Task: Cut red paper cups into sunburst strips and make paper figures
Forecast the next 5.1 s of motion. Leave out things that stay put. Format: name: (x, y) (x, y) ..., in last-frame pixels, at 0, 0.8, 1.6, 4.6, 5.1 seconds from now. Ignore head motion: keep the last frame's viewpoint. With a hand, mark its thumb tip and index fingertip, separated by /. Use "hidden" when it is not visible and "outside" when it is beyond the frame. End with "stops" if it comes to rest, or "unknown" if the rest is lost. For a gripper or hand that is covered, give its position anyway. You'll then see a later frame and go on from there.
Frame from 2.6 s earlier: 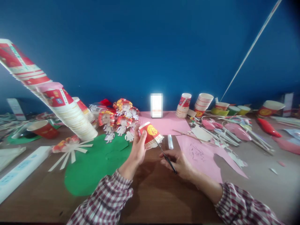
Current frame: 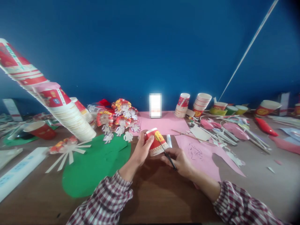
red paper cup with fringed rim: (156, 141) (157, 141) (157, 143) (148, 135) (149, 135)
left hand: (153, 136)/(151, 133) (153, 136)/(151, 133) (154, 137)/(152, 135) (142, 130)/(146, 128) unknown
right hand: (160, 159)/(162, 160) (160, 157)/(160, 158) (160, 157)/(160, 158) (158, 166)/(158, 161) (158, 166)/(158, 161)

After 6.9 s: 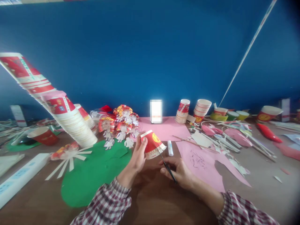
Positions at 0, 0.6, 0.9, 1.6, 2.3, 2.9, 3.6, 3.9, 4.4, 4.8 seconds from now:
red paper cup with fringed rim: hidden (154, 145) (154, 145) (155, 147) (155, 147) (157, 149) (158, 150) (147, 139) (137, 141) (137, 140)

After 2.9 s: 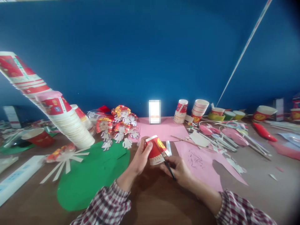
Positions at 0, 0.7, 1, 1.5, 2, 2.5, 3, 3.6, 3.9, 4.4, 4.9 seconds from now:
red paper cup with fringed rim: (156, 149) (157, 150) (145, 139) (135, 141) (135, 141) (135, 140) (134, 141) (147, 140) stops
left hand: (152, 142)/(152, 140) (152, 143)/(152, 141) (139, 135)/(138, 131) (124, 131)/(135, 132) (129, 134)/(137, 132) (128, 134)/(136, 134) (128, 136)/(137, 134) (142, 136)/(142, 135) stops

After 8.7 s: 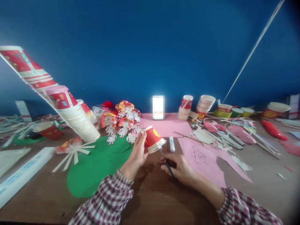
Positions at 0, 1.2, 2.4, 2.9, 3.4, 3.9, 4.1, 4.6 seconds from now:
red paper cup with fringed rim: (153, 139) (154, 140) (156, 143) (158, 144) (158, 144) (158, 144) (159, 145) (160, 146)
left hand: (145, 132)/(149, 129) (147, 131)/(148, 130) (151, 134)/(153, 133) (152, 135)/(154, 135) (152, 134)/(154, 133) (151, 134)/(154, 134) (152, 135)/(155, 136) (153, 136)/(156, 138)

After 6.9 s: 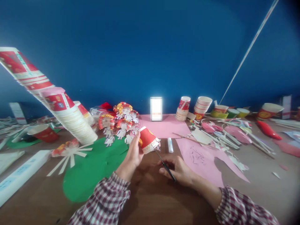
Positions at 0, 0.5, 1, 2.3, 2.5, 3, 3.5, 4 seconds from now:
red paper cup with fringed rim: (149, 139) (150, 140) (150, 141) (150, 141) (150, 141) (151, 142) (151, 143) (154, 144)

